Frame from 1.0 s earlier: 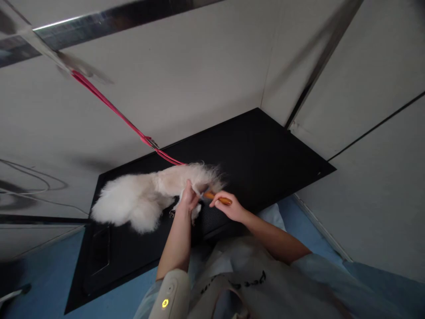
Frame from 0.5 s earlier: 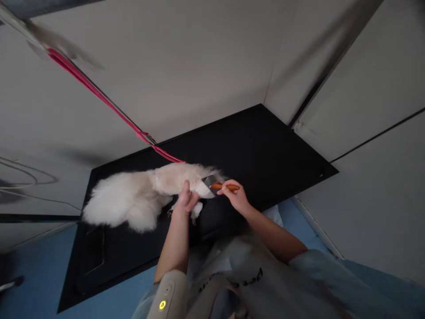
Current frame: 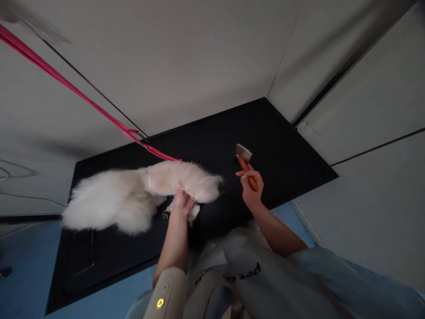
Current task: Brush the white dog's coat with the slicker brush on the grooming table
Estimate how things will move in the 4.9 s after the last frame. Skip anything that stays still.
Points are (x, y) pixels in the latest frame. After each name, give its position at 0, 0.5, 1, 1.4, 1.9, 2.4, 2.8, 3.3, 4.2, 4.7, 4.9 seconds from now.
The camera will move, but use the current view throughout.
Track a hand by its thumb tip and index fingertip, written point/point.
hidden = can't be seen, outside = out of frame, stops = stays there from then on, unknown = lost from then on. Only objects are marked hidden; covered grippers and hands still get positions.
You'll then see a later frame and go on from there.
slicker brush with orange handle: (246, 163) (213, 196) (218, 184) (228, 175) (218, 193) (222, 181) (219, 184) (213, 201) (231, 177) (223, 189) (242, 183)
small white dog: (145, 189) (143, 190) (145, 190) (147, 190) (145, 191) (147, 190) (146, 190) (144, 191) (151, 192) stops
left hand: (183, 182)/(194, 176) (188, 178)/(203, 177) (188, 180)/(203, 179) (190, 179)/(204, 178) (188, 181)/(205, 179) (190, 184)/(206, 178) (192, 182)/(207, 178) (195, 183)/(209, 181) (203, 198)/(203, 198) (208, 193)/(211, 192) (209, 188)/(211, 189)
right hand: (237, 179)/(237, 182) (218, 196)/(220, 197) (224, 189)/(225, 191) (231, 185)/(230, 187) (224, 191)/(224, 195) (229, 182)/(226, 188) (223, 185)/(222, 190) (224, 191)/(226, 195) (229, 177)/(232, 178) (227, 186)/(229, 187) (248, 178)/(248, 179)

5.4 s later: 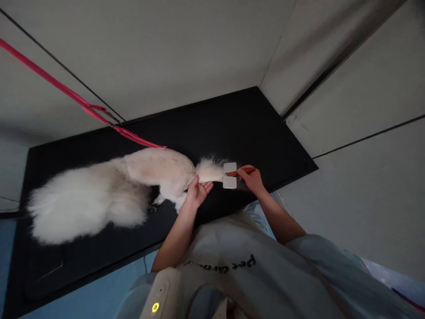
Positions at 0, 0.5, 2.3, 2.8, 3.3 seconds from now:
slicker brush with orange handle: (233, 175) (244, 171) (188, 154) (190, 189) (185, 214)
small white dog: (129, 184) (129, 184) hidden (152, 173) (165, 167)
right hand: (238, 170)/(239, 172) (250, 170)/(251, 170) (190, 144)/(193, 149) (183, 178)/(187, 177) (180, 211)/(184, 208)

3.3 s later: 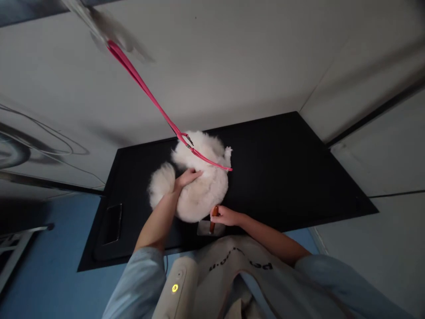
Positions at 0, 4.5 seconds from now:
small white dog: (203, 177) (196, 170)
left hand: (199, 171)/(198, 169) (179, 201)/(200, 193)
right hand: (209, 221)/(213, 219) (225, 215)/(222, 209)

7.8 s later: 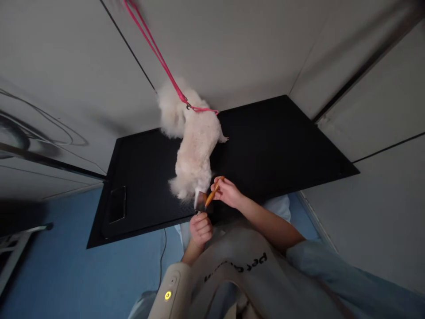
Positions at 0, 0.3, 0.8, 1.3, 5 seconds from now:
slicker brush with orange handle: (207, 199) (210, 186) (232, 135) (207, 172) (202, 145)
left hand: (198, 210)/(198, 223) (208, 213)/(208, 217) (211, 179)/(207, 173) (186, 174)/(182, 172) unknown
right hand: (220, 172)/(220, 175) (220, 160)/(221, 163) (244, 131)/(245, 135) (213, 183)/(210, 181) (216, 126)/(214, 128)

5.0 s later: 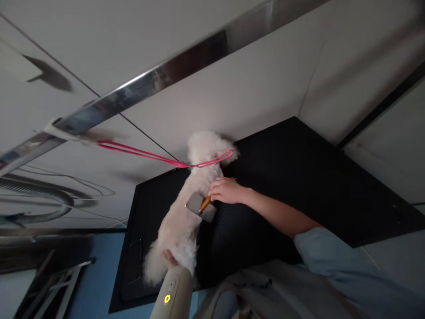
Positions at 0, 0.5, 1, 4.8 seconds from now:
slicker brush with orange handle: (203, 206) (220, 178) (204, 188) (217, 279)
small white dog: hidden (198, 194) (195, 201) (203, 207)
right hand: (216, 181)/(215, 183) (223, 180)/(221, 180) (215, 169)/(214, 171) (212, 295)/(216, 305)

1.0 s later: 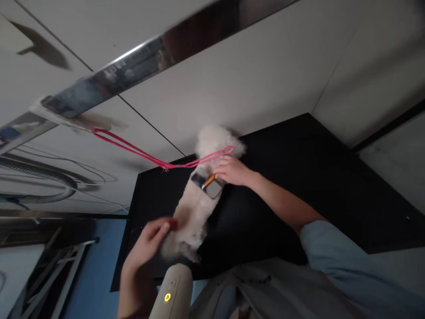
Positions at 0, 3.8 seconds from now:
slicker brush with orange handle: (207, 183) (216, 274)
small white dog: (198, 197) (205, 204)
left hand: (174, 219)/(181, 220) (194, 217)/(203, 213)
right hand: (220, 165)/(219, 167) (210, 288)/(214, 298)

